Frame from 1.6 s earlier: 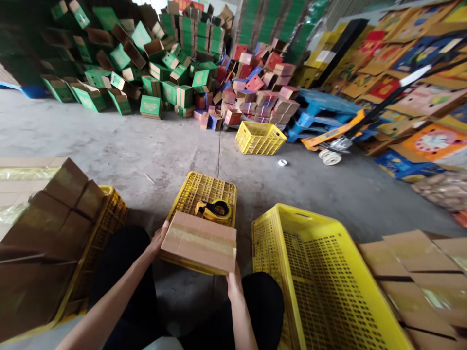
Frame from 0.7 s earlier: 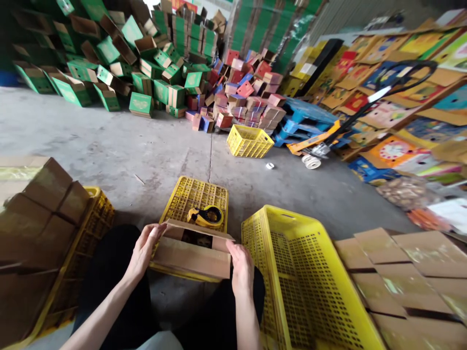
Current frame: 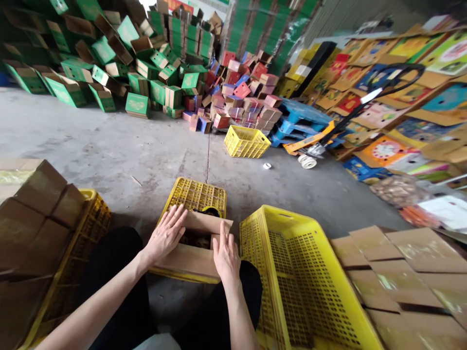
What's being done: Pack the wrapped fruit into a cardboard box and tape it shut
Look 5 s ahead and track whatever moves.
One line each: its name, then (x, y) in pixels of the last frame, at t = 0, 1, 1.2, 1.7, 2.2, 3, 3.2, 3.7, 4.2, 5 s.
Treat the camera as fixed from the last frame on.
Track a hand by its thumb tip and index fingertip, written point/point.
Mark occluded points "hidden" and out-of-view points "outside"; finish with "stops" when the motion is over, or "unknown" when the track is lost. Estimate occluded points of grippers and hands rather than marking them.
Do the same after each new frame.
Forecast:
brown cardboard box: (193, 245) (189, 251) (189, 255) (187, 262) (187, 262) (184, 261) (185, 261) (188, 260) stops
left hand: (182, 228)/(188, 211) (186, 217)/(190, 217) (188, 226)/(190, 223) (190, 241)/(187, 212) (172, 232)/(185, 212) (151, 228)/(155, 206) (159, 234)/(170, 217) (173, 242)/(180, 223) (172, 240)/(180, 221) (169, 240)/(179, 221)
right hand: (217, 239)/(222, 222) (213, 259)/(213, 266) (215, 277)/(219, 298) (200, 299)/(200, 272) (198, 307)/(199, 272) (200, 306)/(200, 280) (199, 308)/(200, 280) (227, 278)/(225, 278) (231, 271)/(233, 252) (210, 261)/(212, 245)

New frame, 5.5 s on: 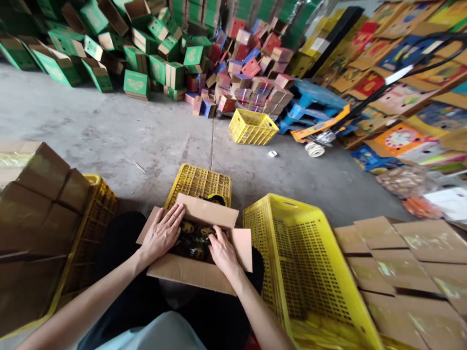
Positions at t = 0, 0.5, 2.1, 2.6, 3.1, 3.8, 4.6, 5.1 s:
left hand: (177, 226)/(186, 209) (189, 231)/(195, 214) (184, 217)/(190, 209) (186, 220)/(195, 221) (181, 214)/(192, 210) (169, 209)/(187, 205) stops
right hand: (213, 243)/(207, 236) (217, 232)/(213, 232) (213, 235)/(208, 232) (220, 235)/(214, 228) (191, 235)/(187, 226) (171, 230)/(174, 224) (193, 245)/(193, 233) (214, 241)/(208, 239)

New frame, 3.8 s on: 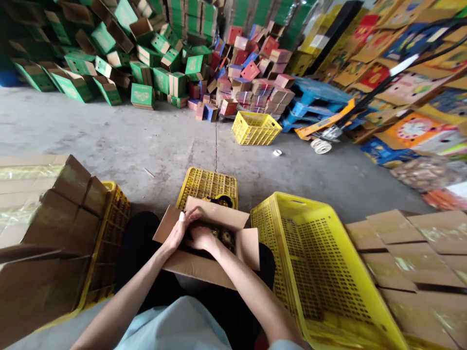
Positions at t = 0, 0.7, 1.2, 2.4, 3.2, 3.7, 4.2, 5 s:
plastic-wrapped yellow fruit: hidden hidden hidden hidden hidden (223, 241) (216, 228) (218, 222)
left hand: (180, 210)/(196, 206) (180, 211)/(197, 208) (182, 211)/(197, 208) (188, 214)/(202, 214) (197, 220)/(207, 221) (213, 226)/(218, 222) (212, 226)/(213, 217) (207, 212)/(203, 217)
right hand: (182, 231)/(185, 225) (204, 244)/(204, 234) (224, 240)/(218, 238) unknown

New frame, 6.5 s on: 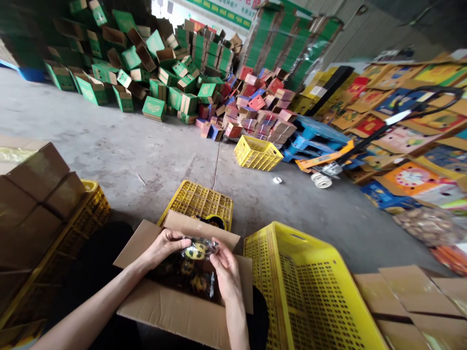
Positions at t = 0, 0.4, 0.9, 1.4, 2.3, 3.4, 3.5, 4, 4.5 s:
plastic-wrapped yellow fruit: (197, 250) (199, 260) (203, 257) (202, 254) (202, 248) (201, 249) (201, 251) stops
left hand: (192, 243)/(191, 248) (189, 229)/(200, 245) (193, 255)/(200, 247) (193, 255)/(197, 244) (194, 249)/(199, 242) (194, 261)/(204, 237) (194, 256)/(205, 237) (195, 256)/(198, 246) (194, 246)/(199, 236)
right hand: (212, 253)/(214, 241) (215, 256)/(215, 256) (223, 252)/(219, 245) (208, 256)/(210, 241) (207, 258)/(212, 239) (216, 253)/(214, 247) (216, 255)/(215, 248) (218, 251)/(215, 240) (206, 257)/(203, 245)

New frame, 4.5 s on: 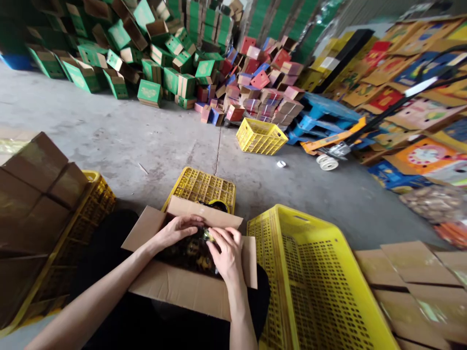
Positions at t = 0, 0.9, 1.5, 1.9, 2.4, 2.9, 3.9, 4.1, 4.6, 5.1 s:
plastic-wrapped yellow fruit: hidden (209, 255) (204, 231) (205, 233) (204, 237) (207, 236) (212, 237) (210, 238) (204, 232) (202, 236)
left hand: (199, 229)/(203, 220) (198, 228)/(204, 221) (198, 232)/(199, 222) (199, 225)/(202, 231) (197, 221)/(199, 233) (202, 232)/(208, 228) (199, 237)/(206, 216) (201, 242)/(208, 225) (197, 221)/(197, 230) (197, 223)/(201, 226)
right hand: (211, 240)/(208, 229) (216, 249)/(208, 251) (216, 237)/(214, 228) (216, 239)/(211, 235) (221, 237)/(217, 236) (225, 235)/(222, 232) (220, 240)/(216, 231) (218, 243)/(212, 233) (215, 238)/(214, 252) (219, 235)/(216, 246)

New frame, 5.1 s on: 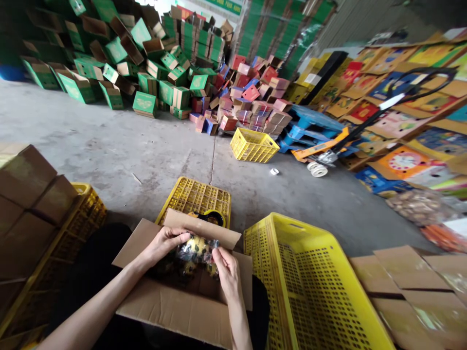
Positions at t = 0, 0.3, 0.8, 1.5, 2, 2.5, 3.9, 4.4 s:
plastic-wrapped yellow fruit: (196, 249) (197, 248) (201, 249) (207, 248) (202, 279) hidden (205, 286) (205, 286)
plastic-wrapped yellow fruit: hidden hidden hidden hidden (187, 266) hidden (202, 248) (202, 253)
left hand: (191, 236)/(195, 239) (191, 236)/(194, 237) (194, 245)/(201, 233) (195, 248)/(201, 242) (191, 233)/(197, 226) (191, 234)/(196, 228) (194, 254)/(203, 242) (193, 242)/(196, 245)
right hand: (214, 248)/(210, 259) (213, 250)/(209, 253) (207, 257)/(208, 243) (210, 254)/(210, 241) (202, 258)/(195, 258) (191, 265)/(185, 266) (218, 248)/(214, 247) (212, 248)/(208, 246)

